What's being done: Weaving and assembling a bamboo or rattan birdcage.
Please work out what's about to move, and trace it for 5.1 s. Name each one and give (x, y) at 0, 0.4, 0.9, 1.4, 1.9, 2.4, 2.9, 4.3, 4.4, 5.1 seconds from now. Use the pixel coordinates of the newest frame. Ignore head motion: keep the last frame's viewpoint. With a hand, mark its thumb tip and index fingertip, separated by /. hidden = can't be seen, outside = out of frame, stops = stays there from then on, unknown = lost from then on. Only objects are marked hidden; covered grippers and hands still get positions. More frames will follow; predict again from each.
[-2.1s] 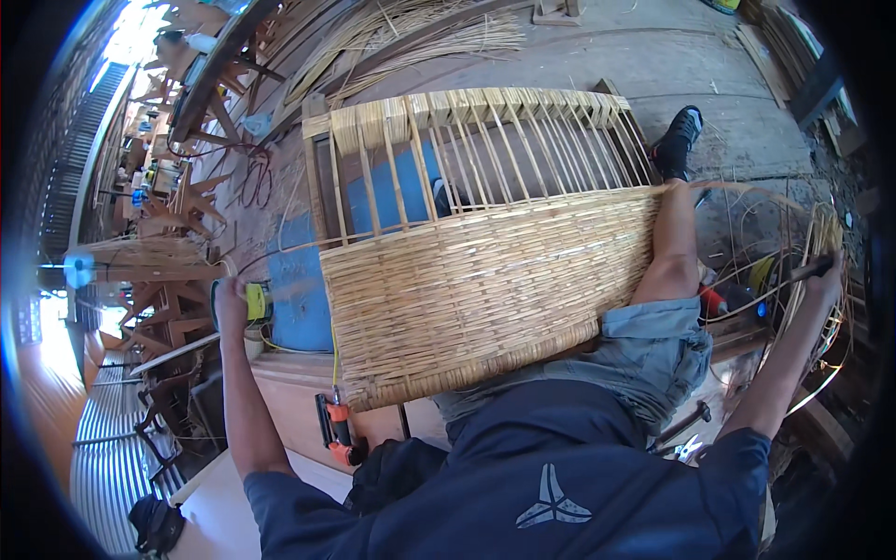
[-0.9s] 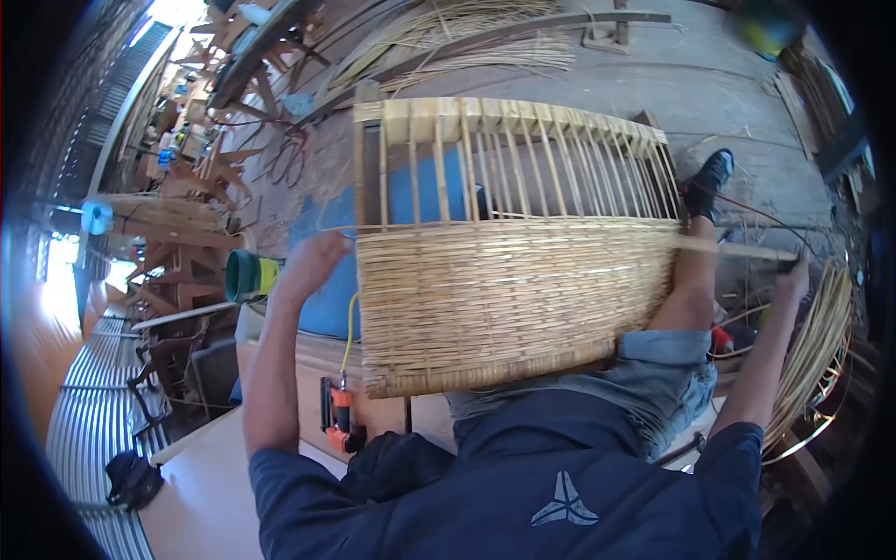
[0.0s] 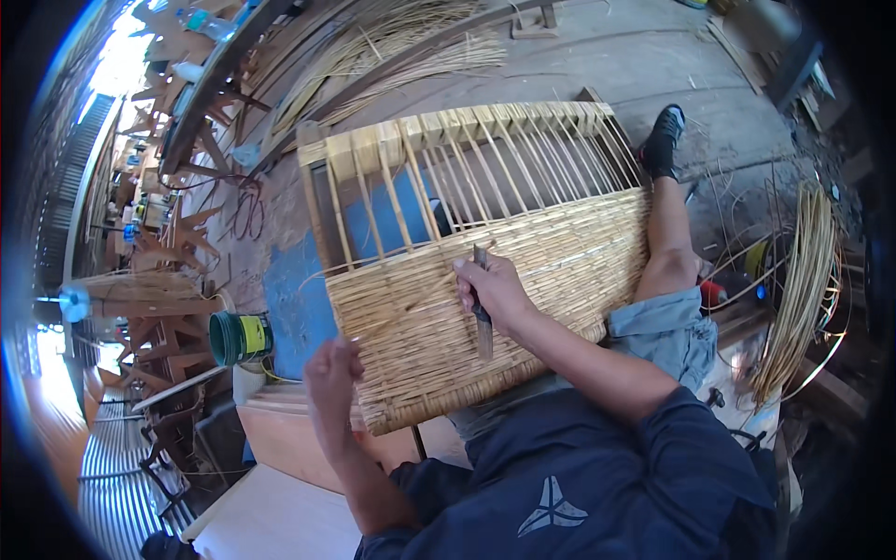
long thin rattan strip: (413, 305) (502, 255) (496, 223) (511, 208) (514, 196) (480, 276) (333, 236) (470, 224) (477, 214) (406, 254)
dark-handled knife: (482, 305) (546, 314) (560, 307) (648, 289) (707, 442) hidden hidden hidden hidden hidden
left hand: (346, 322)/(357, 334) (471, 264)/(463, 265) (489, 224)/(479, 228) (501, 213)/(490, 216) (499, 209)/(487, 199) (460, 288)/(459, 285) (313, 272)/(316, 257) (393, 288)/(379, 257) (398, 290)/(382, 257) (421, 268)/(398, 250)
right hand: (455, 260)/(458, 275) (521, 263)/(526, 280) (553, 312)/(556, 316) (653, 304)/(648, 307) (704, 444)/(719, 438) (520, 231)/(500, 244) (334, 212)/(330, 196) (501, 206)/(499, 201) (459, 214)/(459, 206) (377, 181)/(386, 174)

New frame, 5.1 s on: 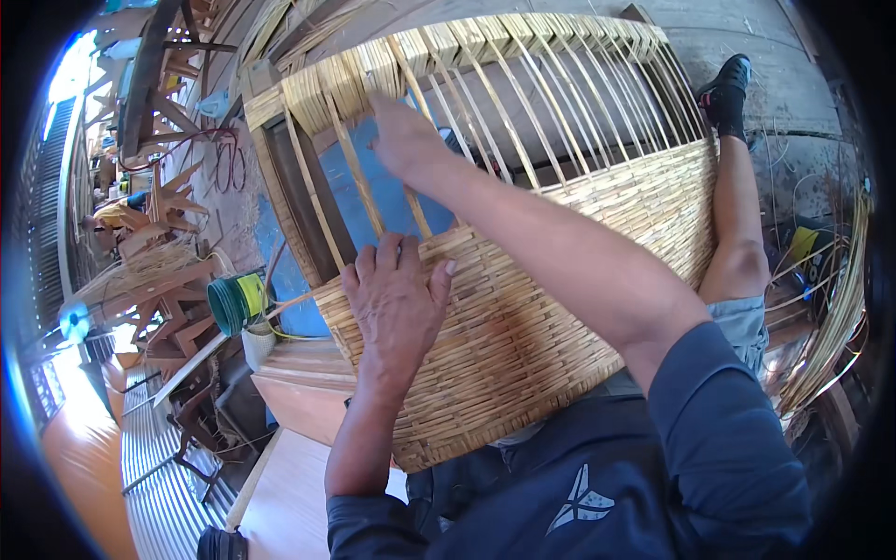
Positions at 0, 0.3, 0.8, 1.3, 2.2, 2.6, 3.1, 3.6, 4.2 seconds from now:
long thin rattan strip: (420, 238) (476, 206) (484, 190) (451, 179) (465, 116) (502, 130) (629, 146) (531, 170) (592, 85)
left hand: (445, 264)/(409, 236) (464, 256)/(432, 220) (509, 249)/(464, 203) (495, 240)/(450, 198) (461, 203)/(452, 201) (470, 217)/(463, 207) (529, 217)/(517, 181) (569, 220)/(524, 184) (533, 187)/(530, 186)
right hand: (366, 131)/(378, 117) (481, 152)/(488, 155) (464, 154)/(459, 143) (448, 117)/(450, 101) (503, 188)/(507, 149) (533, 157)/(515, 155) (596, 152)/(594, 140) (507, 138)/(502, 134) (602, 118)/(596, 124)

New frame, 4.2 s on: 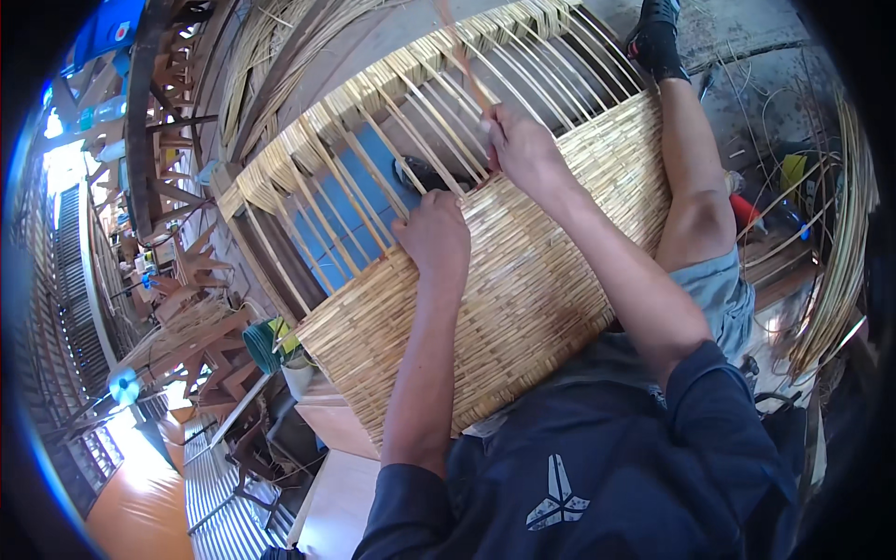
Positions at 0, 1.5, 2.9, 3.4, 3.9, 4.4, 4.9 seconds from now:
long thin rattan strip: (476, 91) (532, 151) (591, 133) (580, 123) (569, 115) (548, 129) (553, 130)
left hand: (450, 204)/(451, 203) (494, 189)/(493, 175) (521, 139)/(515, 142) (509, 143)/(502, 140) (550, 171)/(536, 151) (546, 157)/(536, 153) (535, 150)/(533, 146)
right hand: (487, 123)/(490, 127) (546, 112)/(545, 117) (582, 134)/(576, 133) (571, 122)/(567, 125) (560, 114)/(557, 119) (529, 90)/(528, 59) (549, 85)/(547, 83)

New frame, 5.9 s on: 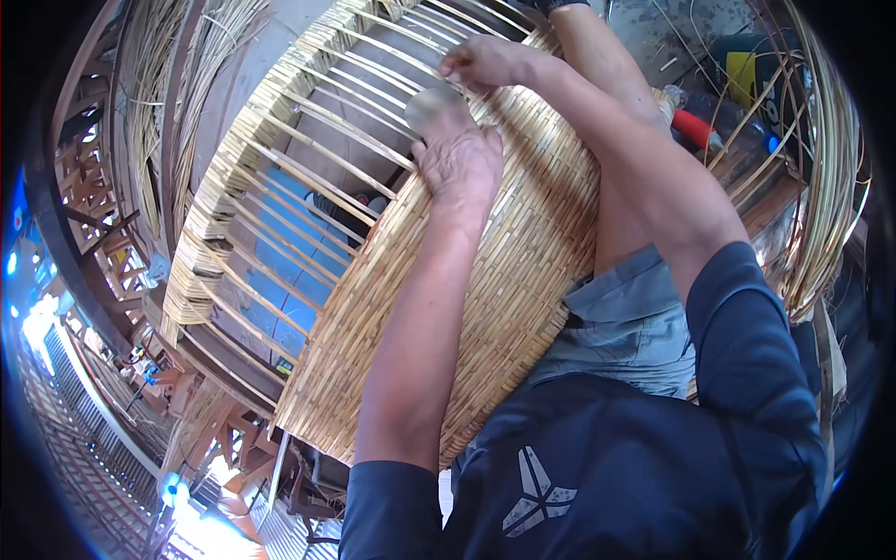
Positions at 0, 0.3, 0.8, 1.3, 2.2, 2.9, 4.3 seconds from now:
long thin rattan strip: (459, 87) (439, 96) (452, 87) (462, 99) hidden hidden (473, 93)
metal pruning shears: hidden hidden hidden hidden (721, 355) (724, 382) (500, 118)
left hand: (491, 133)/(454, 110) (491, 134)/(464, 121) (464, 115)/(458, 110) (467, 115)/(461, 109) (494, 142)/(448, 109) (459, 192)/(413, 165) (477, 83)/(475, 82)
right hand: (450, 79)/(442, 75) (423, 86)/(404, 73) (465, 77)/(462, 76) (474, 89)/(472, 85) (750, 330)/(752, 320) (709, 369)/(730, 353) (484, 145)/(524, 127)

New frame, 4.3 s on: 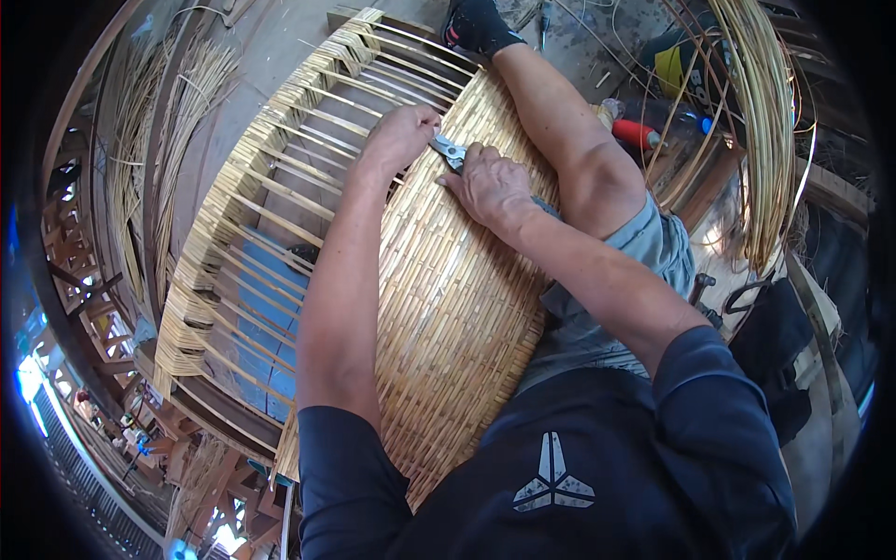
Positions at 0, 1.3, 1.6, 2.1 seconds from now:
left hand: (431, 127)/(429, 127) (258, 465)/(261, 460) (264, 443)/(285, 458) (267, 445)/(288, 458)
right hand: (444, 182)/(477, 161) (481, 191)/(476, 149) (419, 190)/(414, 157) (428, 180)/(425, 151)

